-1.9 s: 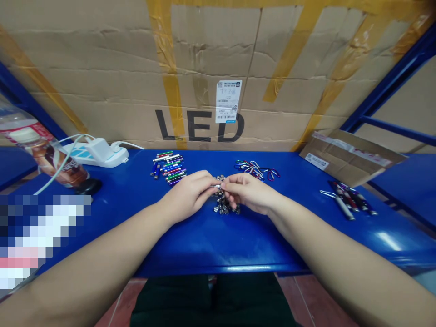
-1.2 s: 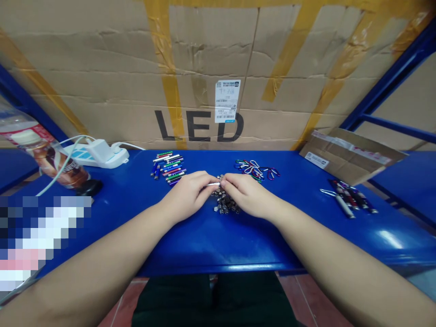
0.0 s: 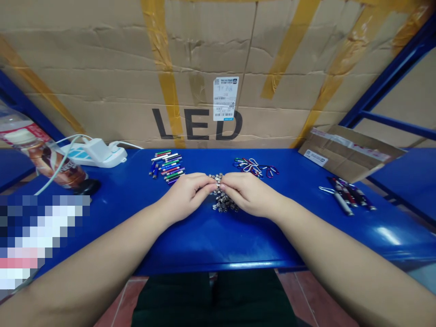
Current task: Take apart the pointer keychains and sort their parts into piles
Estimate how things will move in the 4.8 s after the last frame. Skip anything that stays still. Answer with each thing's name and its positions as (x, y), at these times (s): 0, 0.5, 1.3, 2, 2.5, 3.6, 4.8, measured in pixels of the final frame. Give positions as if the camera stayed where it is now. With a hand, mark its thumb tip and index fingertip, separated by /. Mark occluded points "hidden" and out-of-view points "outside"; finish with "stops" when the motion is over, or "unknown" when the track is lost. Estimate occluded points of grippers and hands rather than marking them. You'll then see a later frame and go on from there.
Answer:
silver pointer barrel: (215, 184) (210, 181) (215, 188) (214, 182) (214, 181) hidden (226, 175)
left hand: (216, 185)/(219, 190) (215, 181)/(218, 180) (218, 186)/(215, 198) (218, 180)/(212, 194) (215, 180)/(213, 191) (210, 175)/(205, 188) (212, 177)/(210, 183)
right hand: (219, 186)/(228, 197) (219, 178)/(229, 191) (220, 191)/(228, 201) (220, 184)/(222, 188) (221, 178)/(226, 190) (241, 162)/(247, 157) (229, 171)/(224, 169)

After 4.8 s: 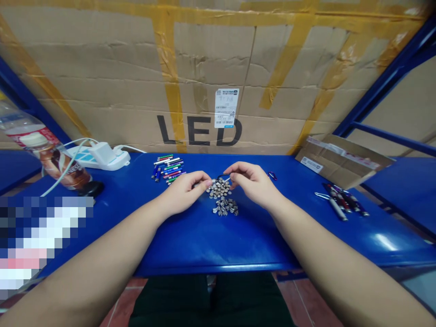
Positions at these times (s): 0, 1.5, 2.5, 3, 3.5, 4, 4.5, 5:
silver pointer barrel: (227, 180) (308, 182) (205, 176) (209, 180) (210, 182) (209, 184) (215, 191) (198, 181)
dark carabiner clip: (222, 177) (304, 160) (211, 167) (212, 173) (212, 172) (212, 174) (211, 166) (274, 170)
left hand: (214, 181)/(212, 187) (204, 183)/(205, 181) (211, 178)/(212, 175) (213, 181)/(214, 181) (218, 186)/(211, 181) (219, 192)/(209, 185) (225, 200)/(216, 194) (201, 171)/(206, 171)
right hand: (229, 176)/(225, 174) (303, 162)/(304, 158) (211, 176)/(212, 167) (215, 179)/(214, 175) (214, 178)/(216, 176) (216, 179)/(219, 180) (215, 169)/(217, 171) (275, 168)/(277, 165)

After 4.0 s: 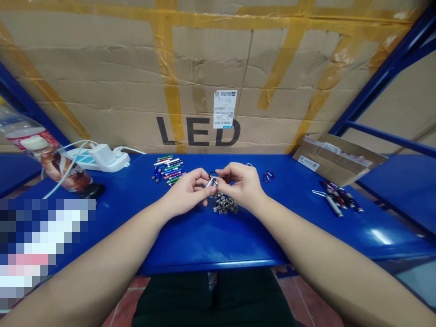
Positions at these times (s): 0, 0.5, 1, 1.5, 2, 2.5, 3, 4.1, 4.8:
silver pointer barrel: (210, 183) (216, 190) (198, 181) (198, 180) (206, 180) (215, 182) (218, 184) (212, 180) (203, 179)
dark carabiner clip: (213, 174) (212, 167) (272, 169) (271, 171) (267, 175) stops
small metal end cap: hidden hidden hidden hidden hidden hidden hidden (220, 181) (234, 182)
left hand: (220, 191)/(209, 185) (226, 199)/(216, 193) (201, 171)/(206, 171) (198, 171)/(204, 167) (212, 183)/(211, 179) (219, 184)/(222, 183) (219, 185)/(224, 191) (209, 171)/(201, 189) (207, 183)/(207, 180)
right hand: (216, 179)/(219, 180) (215, 169)/(217, 171) (273, 167)/(275, 164) (271, 170)/(270, 166) (226, 175)/(221, 169) (214, 177)/(224, 187) (220, 185)/(229, 188) (220, 181)/(220, 184) (237, 184)/(234, 184)

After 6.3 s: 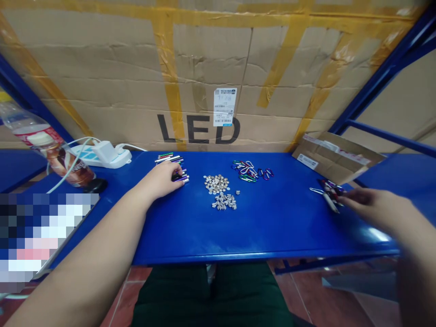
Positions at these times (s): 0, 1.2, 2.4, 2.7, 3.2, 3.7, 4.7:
silver pointer barrel: (332, 203) (206, 169) (204, 174) (204, 177) (201, 176) (197, 170) (215, 176)
silver carabiner clip: (316, 191) (212, 167) hidden hidden hidden (258, 172) (265, 173)
left hand: (184, 181)/(181, 176) (211, 173)/(211, 171) (206, 174)/(207, 178) (207, 178)/(208, 181) (208, 177)/(210, 174) (205, 172)/(199, 168) (213, 176)/(216, 178)
right hand: (335, 199)/(341, 200) (211, 167)/(209, 164) (210, 176)/(218, 177) (215, 179)/(221, 180) (214, 175)/(217, 181) (259, 169)/(262, 169) (218, 179)/(221, 184)

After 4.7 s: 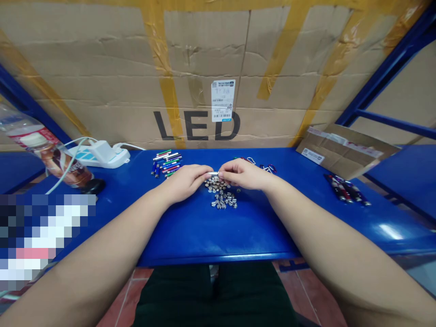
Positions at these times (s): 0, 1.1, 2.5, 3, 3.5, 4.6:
silver pointer barrel: (213, 174) (208, 168) (203, 166) (184, 182) (179, 180) hidden
bunch of black pointer keychains: (339, 187) (339, 187) (339, 187) (339, 187) (339, 187) (325, 197)
left hand: (211, 174)/(215, 176) (209, 170)/(204, 167) (202, 166)/(198, 163) (178, 188)/(176, 183) (174, 184)/(169, 180) (186, 179)/(186, 176)
right hand: (217, 176)/(221, 182) (219, 171)/(219, 177) (242, 183)/(236, 186) (239, 195)/(231, 191) (239, 200)/(230, 194) (326, 205)/(329, 208)

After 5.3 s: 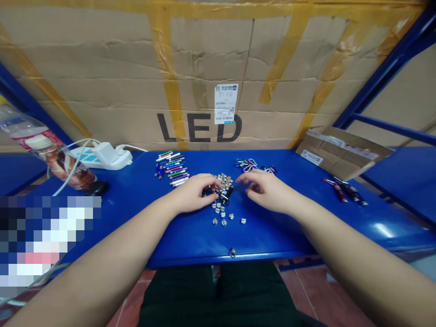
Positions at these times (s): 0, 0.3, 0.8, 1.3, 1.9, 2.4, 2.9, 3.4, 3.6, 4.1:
bunch of black pointer keychains: (223, 194) (225, 196) (225, 196) (225, 196) (225, 196) (225, 196) (230, 194) (239, 168) (241, 174) (257, 191)
small round silver metal part: (232, 253) hidden hidden hidden hidden (240, 205) (235, 206) stops
left hand: (218, 196)/(222, 191) (217, 193)/(221, 190) (215, 193)/(219, 190) (210, 184)/(215, 184) (206, 187)/(210, 184) (207, 200)/(209, 194) (208, 199)/(213, 189) (210, 200)/(215, 194) (210, 202)/(215, 198) (205, 202)/(212, 201)
right hand: (249, 190)/(237, 183) (245, 200)/(240, 192) (294, 231)/(292, 236) (217, 268)/(206, 250) outside (244, 204)/(238, 208) (234, 198)/(226, 198) (239, 179)/(239, 164) (242, 183)/(231, 165) (258, 195)/(250, 193)

